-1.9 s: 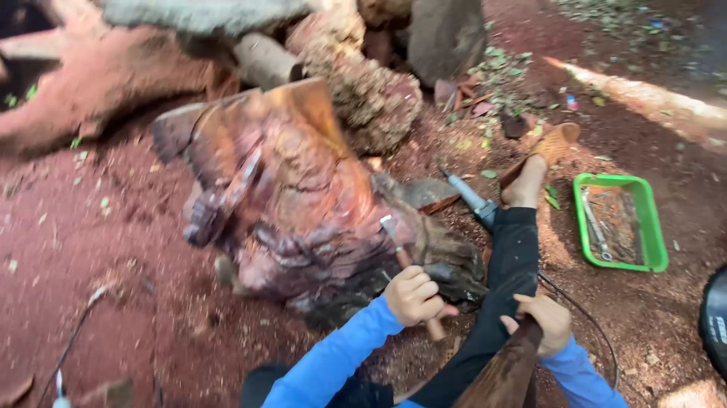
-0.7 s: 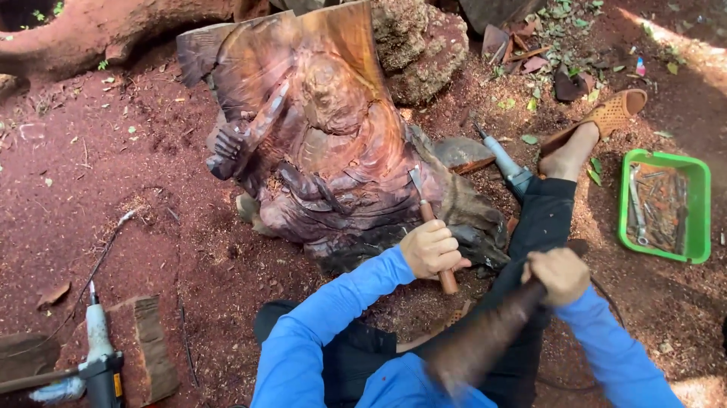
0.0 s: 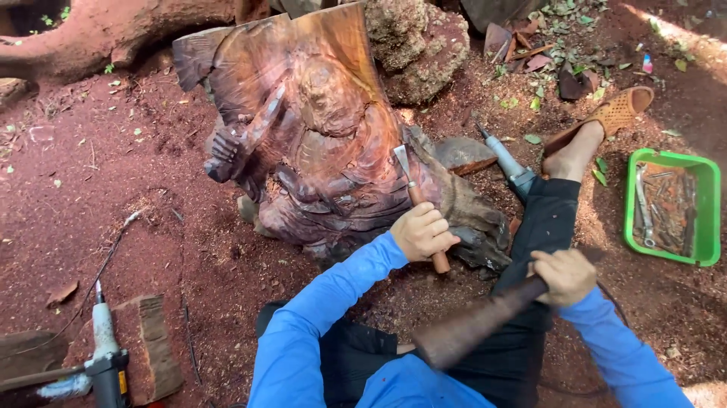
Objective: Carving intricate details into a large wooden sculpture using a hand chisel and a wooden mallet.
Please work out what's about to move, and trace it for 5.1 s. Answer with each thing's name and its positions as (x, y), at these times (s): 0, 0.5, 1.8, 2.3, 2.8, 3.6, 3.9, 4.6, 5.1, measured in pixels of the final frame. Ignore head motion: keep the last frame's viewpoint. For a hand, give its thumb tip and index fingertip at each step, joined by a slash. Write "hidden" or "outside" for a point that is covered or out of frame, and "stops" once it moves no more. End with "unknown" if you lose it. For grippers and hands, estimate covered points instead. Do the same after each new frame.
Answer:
wood-handled chisel: (420, 209) (435, 229) (408, 212) (317, 318) (359, 293) (429, 252) (428, 226) (379, 321) (258, 314)
dark wooden mallet: (491, 317) (525, 333) (483, 331) (535, 287) (536, 268) (545, 262) (602, 270) (560, 246) (549, 249)
left hand: (462, 238)/(443, 238) (484, 254)/(453, 262) (446, 242)/(426, 246) (280, 371)/(291, 401) unknown
right hand: (520, 283)/(536, 272) (536, 295)/(549, 287) (517, 281)/(525, 283) (552, 309)/(543, 297) (524, 309)/(539, 302) (531, 311)/(544, 307) (516, 301)/(525, 307) (526, 299)/(537, 297) (525, 290)/(529, 290)

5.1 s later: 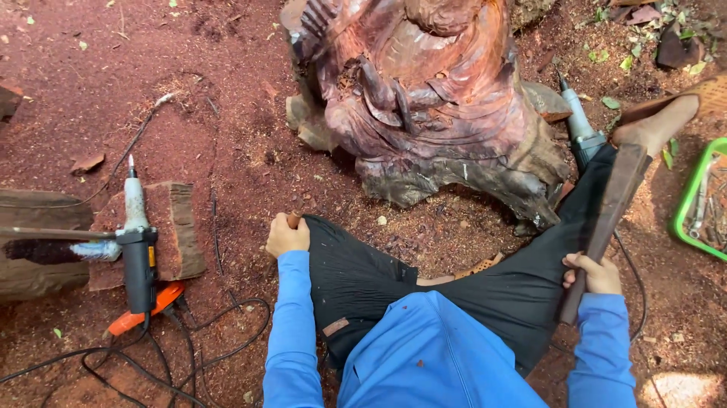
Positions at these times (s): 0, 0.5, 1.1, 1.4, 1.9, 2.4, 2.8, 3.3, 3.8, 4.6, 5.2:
wood-handled chisel: (292, 223) (289, 223) (412, 214) (440, 191) (407, 171) (389, 180) (384, 180) (389, 174) (412, 181) (429, 162) (412, 155)
dark wooden mallet: (608, 221) (605, 223) (663, 240) (654, 209) (644, 201) (516, 202) (521, 195) (500, 196) (485, 211) (627, 215) (517, 171)
left hand: (300, 218)/(290, 225) (296, 220)/(288, 228) (443, 203)/(436, 204) (478, 183)/(463, 194) (441, 157)/(429, 173) (434, 183)/(423, 192) (426, 185)/(418, 185) (433, 187)/(424, 180) (452, 191)/(438, 182) (465, 143)/(453, 161) (460, 139)/(450, 148)
right hand: (567, 255)/(570, 257) (570, 251)/(569, 254) (615, 254)/(625, 249) (594, 256)/(602, 243) (573, 238)/(589, 225) (517, 235)/(527, 220) (518, 241)/(542, 230) (512, 248)/(528, 230) (507, 257)/(519, 236) (561, 251)/(568, 246) (530, 232)/(550, 211)

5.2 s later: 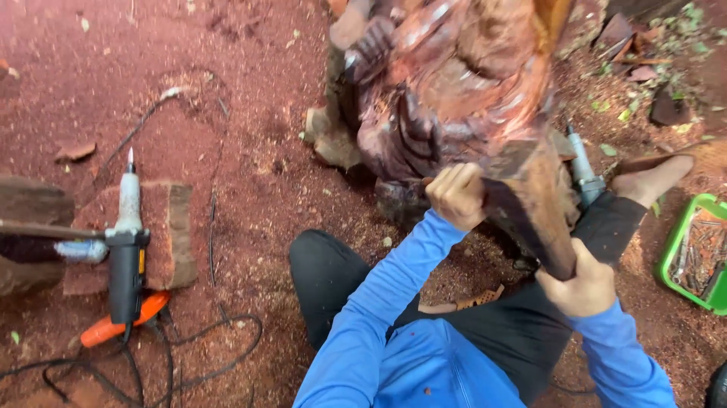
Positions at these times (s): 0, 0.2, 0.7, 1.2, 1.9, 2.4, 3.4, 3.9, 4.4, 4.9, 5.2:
wood-handled chisel: (452, 190) (477, 188) (477, 242) (329, 70) (338, 77) (343, 82) (421, 171) (422, 152) (425, 210) (442, 213) (447, 279)
dark wooden mallet: (534, 210) (570, 216) (543, 239) (602, 230) (570, 231) (581, 230) (585, 227) stops
left hand: (507, 182)/(490, 188) (503, 177)/(492, 184) (492, 221)/(474, 240) (359, 66)/(322, 28) (364, 64)/(347, 71) (369, 66)/(347, 56) (470, 203)/(445, 211) (471, 172)/(455, 192) (478, 220)/(457, 228) (500, 243)/(470, 239) (487, 290)/(470, 293)
right hand: (544, 271)/(564, 252) (542, 271)/(548, 258) (542, 293)/(557, 273) (566, 249)/(567, 230) (541, 242)/(545, 232) (551, 236)/(556, 232) (558, 232)/(563, 227) stops

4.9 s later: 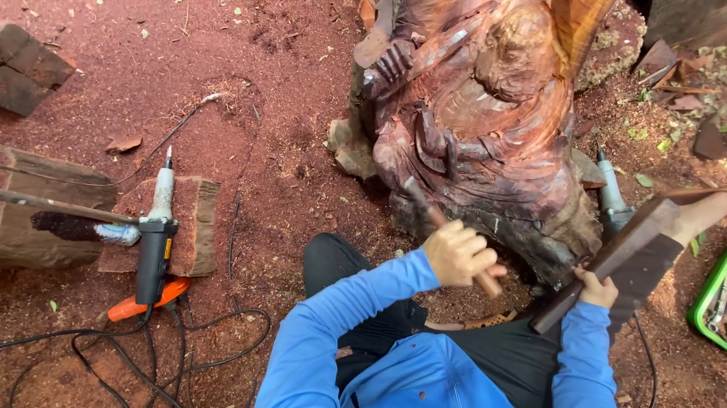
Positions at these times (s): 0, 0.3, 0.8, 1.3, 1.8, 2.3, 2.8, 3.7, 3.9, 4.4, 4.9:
wood-handled chisel: (452, 237) (452, 303) (451, 219) (448, 206) (446, 207) (448, 201) (449, 199) (440, 191) (441, 195) (442, 197) (419, 188)
dark wooden mallet: (608, 261) (606, 262) (666, 319) (506, 266) (548, 341) (544, 312) (533, 278) (512, 250) (564, 294) (506, 243) (565, 276)
left hand: (508, 274)/(478, 266) (492, 320)/(474, 320) (495, 246)/(480, 251) (493, 236)/(478, 238) (488, 234)/(476, 233) (484, 229)/(477, 227) (482, 219)/(475, 218) (485, 202)/(461, 213) (484, 197)/(466, 207) (488, 206)/(466, 212) (430, 210)/(435, 185)
right hand: (578, 269)/(584, 264) (576, 268)/(581, 265) (624, 306)/(664, 294) (463, 291)/(479, 294) (463, 286)/(471, 288) (464, 285)/(474, 292) (468, 283)/(472, 282) (476, 288)/(480, 285) (482, 289)/(487, 292) (477, 284)/(484, 289) (494, 310)/(499, 299)

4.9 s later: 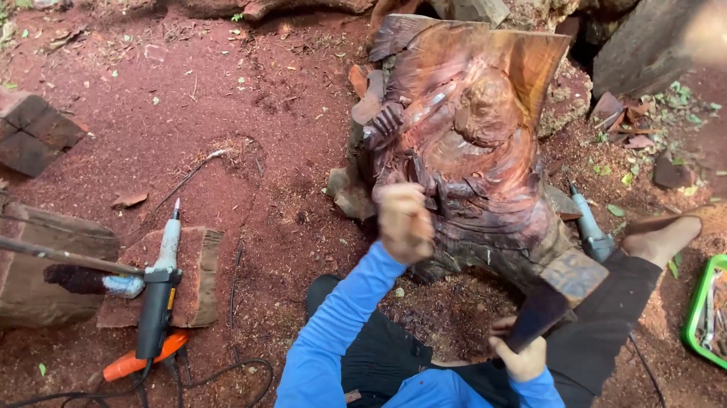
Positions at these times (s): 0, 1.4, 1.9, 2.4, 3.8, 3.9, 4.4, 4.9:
wood-handled chisel: (411, 218) (352, 202) (342, 243) (331, 152) (393, 124) (392, 140) (390, 216) (377, 211)
dark wooden mallet: (552, 298) (511, 302) (563, 308) (564, 289) (501, 62) (464, 124) (544, 192) (487, 308)
left hand: (422, 236)/(425, 215) (358, 198)/(358, 194) (338, 223)/(351, 230) (355, 142)/(354, 153) (422, 122)/(401, 134) (423, 124)/(403, 134) (406, 226)/(404, 229) (383, 219)/(389, 219)
right hand: (491, 337)/(496, 326) (479, 356)/(483, 346) (500, 350)/(506, 330) (528, 324)/(545, 309) (515, 130)/(542, 80) (511, 147)/(535, 106) (559, 256)/(586, 242) (492, 360)/(513, 333)

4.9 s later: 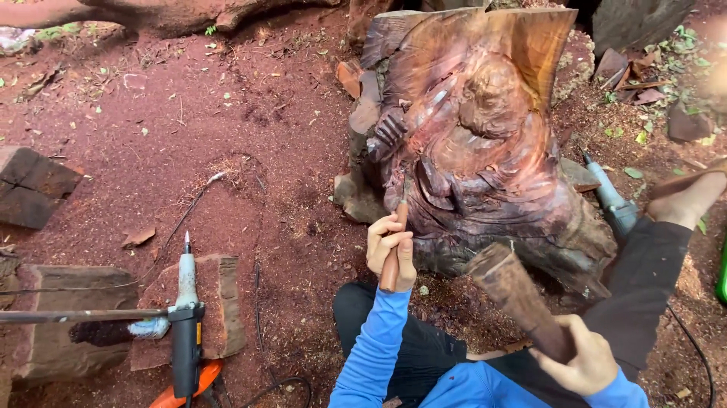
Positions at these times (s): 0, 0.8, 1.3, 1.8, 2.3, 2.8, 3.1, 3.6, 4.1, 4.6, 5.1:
wood-handled chisel: (398, 230) (394, 229) (398, 231) (405, 237) (415, 229) (369, 223) (368, 222) (366, 174) (372, 153) (368, 153) (354, 214)
dark wooden mallet: (520, 301) (416, 354) (404, 334) (419, 318) (431, 316) (477, 322) (511, 313) (583, 231) (443, 103) (424, 129) (616, 182)
left hand: (406, 239)/(411, 236) (401, 235)/(408, 229) (413, 236)/(413, 228) (425, 238)/(421, 225) (444, 236)/(433, 223) (366, 219)/(378, 215) (359, 212)/(376, 216) (355, 153)/(368, 168) (386, 132)/(390, 153) (387, 146)/(369, 126) (342, 199)/(359, 215)
right hand: (534, 355)/(552, 324) (466, 350)/(456, 327) (456, 348)/(456, 332) (463, 330)/(468, 325) (474, 326)/(481, 312) (506, 341)/(508, 319) (533, 353)/(540, 321) (562, 294)/(600, 255) (512, 185)/(517, 107) (500, 122)/(498, 113) (664, 248)/(676, 211)

